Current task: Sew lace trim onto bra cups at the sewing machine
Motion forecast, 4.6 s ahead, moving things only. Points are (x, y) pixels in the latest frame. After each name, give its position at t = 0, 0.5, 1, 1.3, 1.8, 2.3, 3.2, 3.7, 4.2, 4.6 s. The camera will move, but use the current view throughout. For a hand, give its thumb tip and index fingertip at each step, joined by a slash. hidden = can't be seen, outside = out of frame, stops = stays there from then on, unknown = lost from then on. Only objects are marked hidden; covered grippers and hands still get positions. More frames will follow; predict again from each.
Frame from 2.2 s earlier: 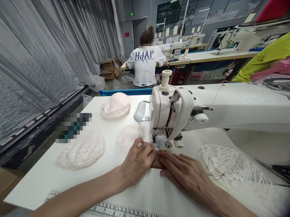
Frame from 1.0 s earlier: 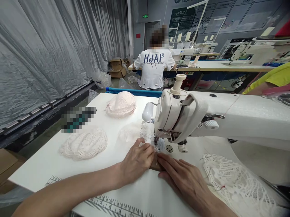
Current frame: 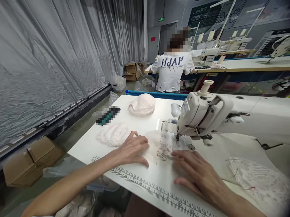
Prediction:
white lace and mesh bra cup: (159, 145) (164, 174) outside outside outside outside outside outside stops
left hand: (153, 168)/(151, 150) (152, 209)/(158, 208) outside outside outside outside outside outside outside outside
right hand: (175, 178)/(173, 164) outside/(160, 206) outside outside outside outside outside outside outside outside

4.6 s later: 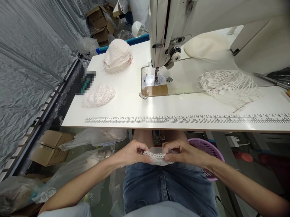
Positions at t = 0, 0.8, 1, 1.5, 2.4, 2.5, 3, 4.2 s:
white lace and mesh bra cup: (157, 157) (158, 157) (156, 156) (156, 156) (147, 156) (147, 157) (149, 156) (171, 94)
left hand: (156, 162)/(150, 161) (162, 162)/(155, 159) (154, 161)/(152, 159) (152, 163)/(151, 160) (144, 163)/(144, 160) (144, 164)/(143, 161) (153, 164)/(147, 161) (165, 96)/(166, 102)
right hand: (164, 159)/(167, 163) (161, 161)/(166, 163) (167, 163)/(165, 163) (163, 158)/(161, 164) (151, 160)/(154, 163) (150, 160)/(154, 163) (150, 161)/(157, 163) (181, 96)/(184, 104)

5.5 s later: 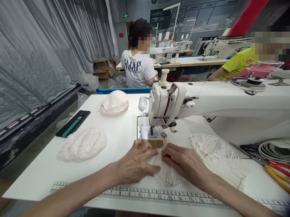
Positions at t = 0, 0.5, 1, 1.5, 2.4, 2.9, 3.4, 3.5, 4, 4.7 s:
white lace and mesh bra cup: (167, 169) (166, 167) (164, 166) (164, 165) (161, 156) (157, 138) (157, 136) (157, 136) (158, 133) (159, 133)
left hand: (155, 170)/(160, 170) (154, 171)/(161, 169) (153, 170)/(161, 167) (153, 169)/(161, 167) (153, 164)/(159, 159) (152, 145)/(155, 138) (151, 142)/(155, 135) (151, 142)/(155, 135) (148, 136)/(151, 139) (149, 136)/(151, 138)
right hand: (166, 154)/(165, 158) (164, 153)/(163, 157) (159, 143)/(160, 148) (157, 143)/(160, 149) (163, 152)/(158, 145) (161, 134)/(156, 131) (159, 133)/(153, 128) (161, 137)/(153, 131) (161, 150)/(156, 143) (161, 146)/(156, 142)

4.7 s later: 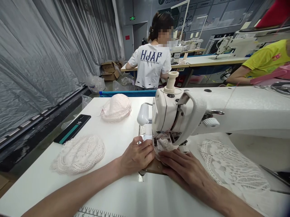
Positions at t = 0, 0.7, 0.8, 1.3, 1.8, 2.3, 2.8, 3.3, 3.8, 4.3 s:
white lace and mesh bra cup: (163, 147) (163, 147) (163, 147) (163, 146) (162, 150) hidden hidden outside outside outside
left hand: (151, 151)/(154, 152) (151, 151)/(154, 155) (151, 151)/(154, 155) (149, 148)/(154, 148) (152, 162)/(157, 148) unknown
right hand: (165, 166)/(159, 159) (166, 167)/(159, 159) (166, 166)/(159, 158) (167, 159)/(162, 153) (173, 163)/(167, 166) unknown

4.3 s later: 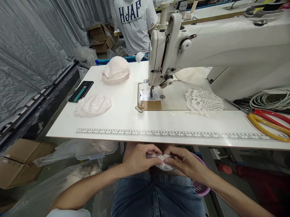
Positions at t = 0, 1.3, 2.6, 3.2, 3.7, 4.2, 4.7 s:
white lace and mesh bra cup: (162, 162) (163, 164) (141, 116) (142, 113) (150, 109) (146, 100) (145, 98)
left hand: (163, 162)/(163, 156) (168, 169)/(164, 161) (151, 100)/(147, 103) (152, 99)/(151, 100) (152, 101)/(152, 102) (151, 107)/(152, 94) (149, 102)/(150, 96)
right hand: (164, 158)/(167, 163) (166, 163)/(170, 169) (168, 104)/(166, 109) (165, 107)/(155, 108) (164, 108)/(153, 106) (156, 110)/(153, 102) (155, 113)/(152, 102)

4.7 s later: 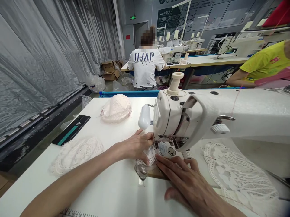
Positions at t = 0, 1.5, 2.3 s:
white lace and mesh bra cup: (147, 154) (141, 143) (141, 144)
left hand: (152, 161)/(153, 150) (153, 162)/(158, 160) (148, 138)/(147, 138)
right hand: (162, 193)/(157, 164) (164, 188)/(159, 174) (165, 180)/(157, 168)

